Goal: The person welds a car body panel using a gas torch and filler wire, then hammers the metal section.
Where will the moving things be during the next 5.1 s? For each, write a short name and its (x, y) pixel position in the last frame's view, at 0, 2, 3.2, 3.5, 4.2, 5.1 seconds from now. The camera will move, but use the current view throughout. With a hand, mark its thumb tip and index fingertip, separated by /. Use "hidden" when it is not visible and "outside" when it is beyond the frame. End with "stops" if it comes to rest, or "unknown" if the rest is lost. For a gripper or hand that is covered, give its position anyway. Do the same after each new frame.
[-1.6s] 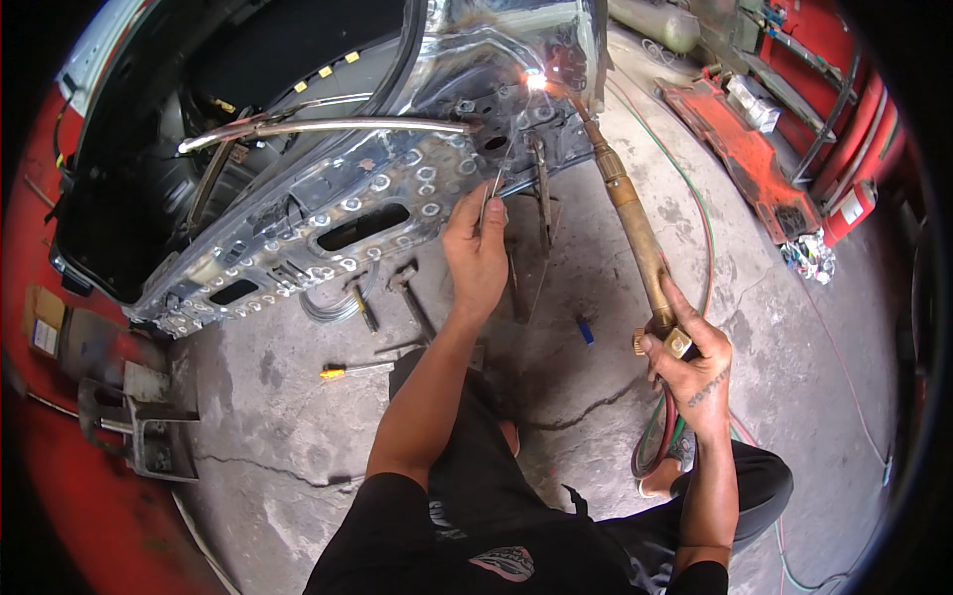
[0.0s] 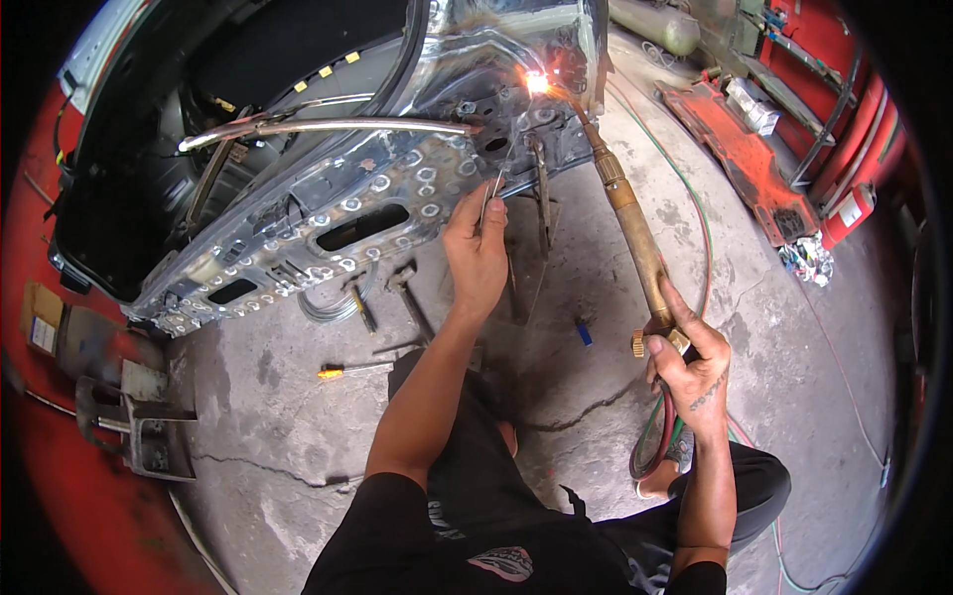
brass gas welding torch: (627, 211) (626, 211) (637, 214) (640, 215) (685, 264) (606, 242)
looped thin filler wire: hidden hidden (497, 179) (494, 181) (506, 291) (428, 169)

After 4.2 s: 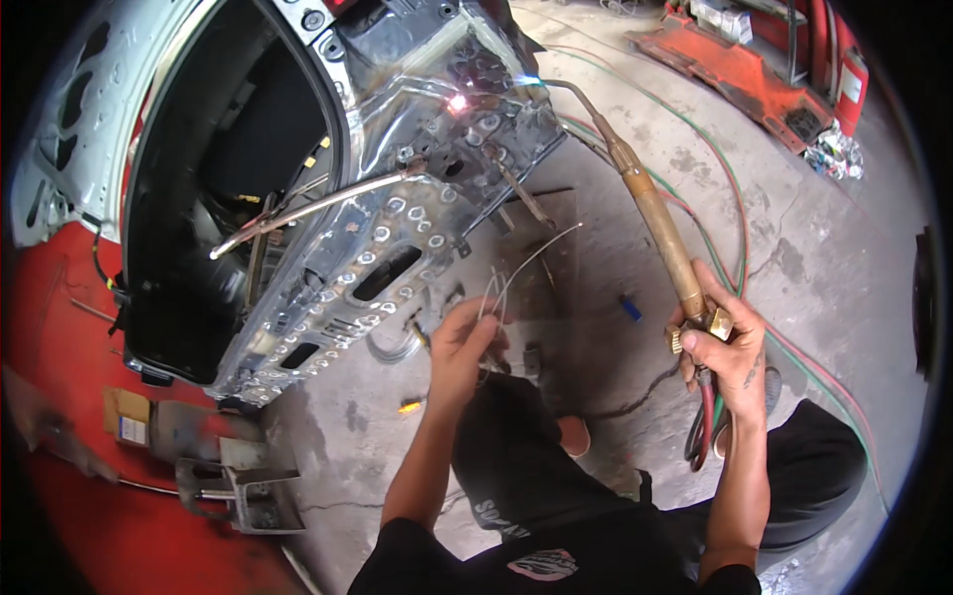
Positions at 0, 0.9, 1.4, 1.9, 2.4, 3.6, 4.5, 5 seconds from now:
brass gas welding torch: (652, 208) (562, 219) (571, 214) (569, 210) stops
looped thin filler wire: (500, 293) (390, 216) (404, 199) (403, 197) (400, 198) (402, 197) stops
left hand: (488, 319)/(492, 300) (363, 247)/(377, 228) (375, 228)/(390, 210) (375, 228)/(388, 209) (370, 236)/(388, 213) (375, 232)/(388, 211) (379, 221)/(392, 202) (380, 223)/(393, 202)
right hand: (682, 332)/(693, 261) (605, 331)/(600, 262) (609, 323)/(606, 255) (612, 316)/(605, 252) (622, 307)/(609, 253) (624, 304)/(608, 253) (619, 304)/(606, 255) (615, 309)/(603, 256)

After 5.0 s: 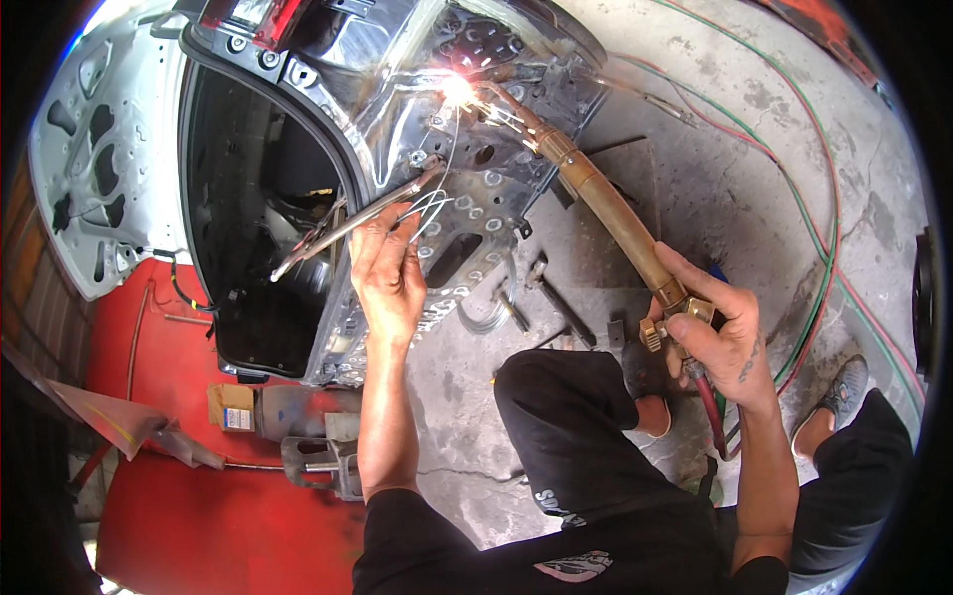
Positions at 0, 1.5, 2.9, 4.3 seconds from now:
right hand: (669, 325)/(657, 254) (653, 339)/(651, 256) (650, 340)/(649, 258) (659, 330)/(652, 258)

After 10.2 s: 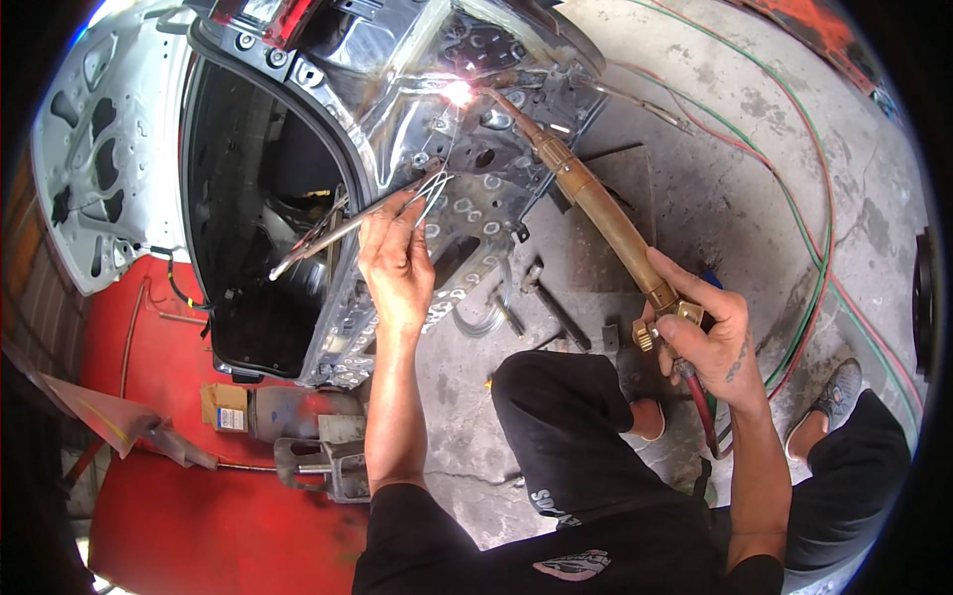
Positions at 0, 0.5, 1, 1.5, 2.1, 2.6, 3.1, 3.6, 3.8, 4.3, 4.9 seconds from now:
brass gas welding torch: (596, 204) (593, 203) (592, 203) (594, 203) (594, 204) (640, 192) (612, 173) stops
looped thin filler wire: (433, 184) (433, 184) (433, 183) (435, 181) (438, 182) (567, 282) (502, 207) (500, 200) (499, 198) stops
right hand: (659, 325)/(650, 259) (658, 325)/(647, 260) (658, 327)/(647, 262) (659, 325)/(648, 262) (658, 328)/(650, 260) (705, 354)/(706, 247) (696, 327)/(685, 221) (685, 323)/(674, 221) (687, 320)/(679, 219) stops

